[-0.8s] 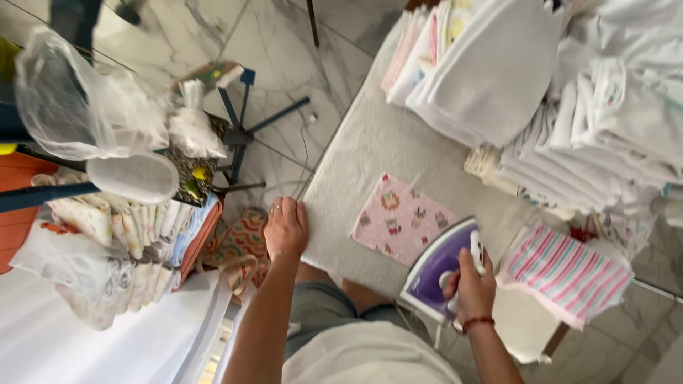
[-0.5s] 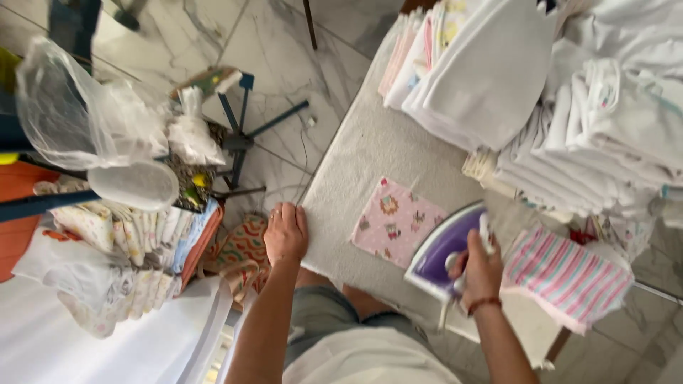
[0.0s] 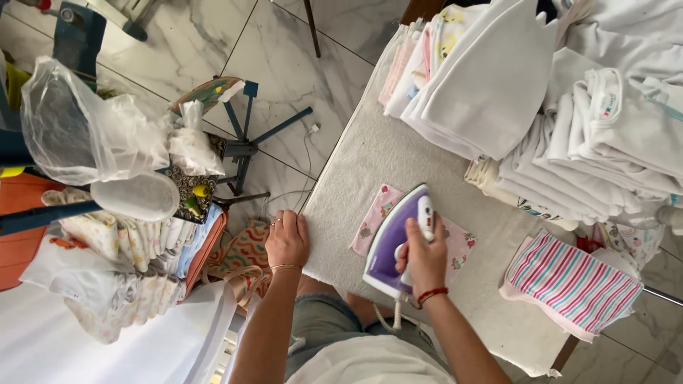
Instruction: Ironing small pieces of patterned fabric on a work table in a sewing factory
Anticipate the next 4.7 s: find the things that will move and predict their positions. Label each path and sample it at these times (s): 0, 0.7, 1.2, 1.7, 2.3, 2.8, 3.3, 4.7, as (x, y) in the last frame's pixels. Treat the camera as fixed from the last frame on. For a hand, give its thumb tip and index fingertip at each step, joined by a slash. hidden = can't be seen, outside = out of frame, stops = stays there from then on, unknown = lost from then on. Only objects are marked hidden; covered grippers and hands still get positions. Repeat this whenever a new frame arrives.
purple and white iron: (400, 243) (380, 241) (377, 233) (383, 234) (438, 265) (374, 220) (453, 285) (409, 258)
pink animal-print fabric piece: (418, 235) (418, 235) (418, 235) (418, 235) (418, 235) (418, 235) (418, 235) outside
left hand: (301, 217)/(296, 225) (302, 218)/(297, 227) (304, 218)/(298, 228) (304, 219)/(300, 228) (304, 219)/(300, 228) (309, 220)/(304, 228) (309, 218)/(302, 229) (663, 366)/(650, 341)
right hand: (412, 220)/(430, 213) (384, 219)/(408, 211) (382, 212)/(406, 204) (398, 213)/(418, 204) (478, 249)/(489, 248) (400, 205)/(420, 194) (501, 281)/(511, 272) outside/(664, 340)

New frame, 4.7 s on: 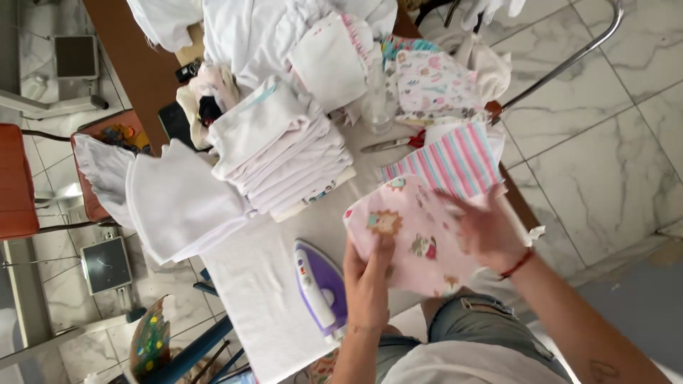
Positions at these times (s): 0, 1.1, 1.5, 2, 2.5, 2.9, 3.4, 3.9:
pink animal-print fabric piece: (414, 237) (443, 180) (434, 187) (445, 186) (450, 183) (498, 173) (482, 156) (480, 153)
left hand: (384, 238)/(380, 224) (402, 209)/(383, 197) (402, 210)/(384, 203) (388, 217)/(378, 213) (426, 200)/(418, 198) (501, 184)/(487, 148) (467, 177)/(441, 137) (336, 255)/(322, 248)
right hand: (481, 184)/(430, 189) (484, 160)/(494, 145) (468, 173)/(468, 167) (493, 165)/(494, 149) (484, 173)/(482, 156) (524, 138)/(479, 152) (489, 148)/(495, 130) (504, 167)/(507, 146)

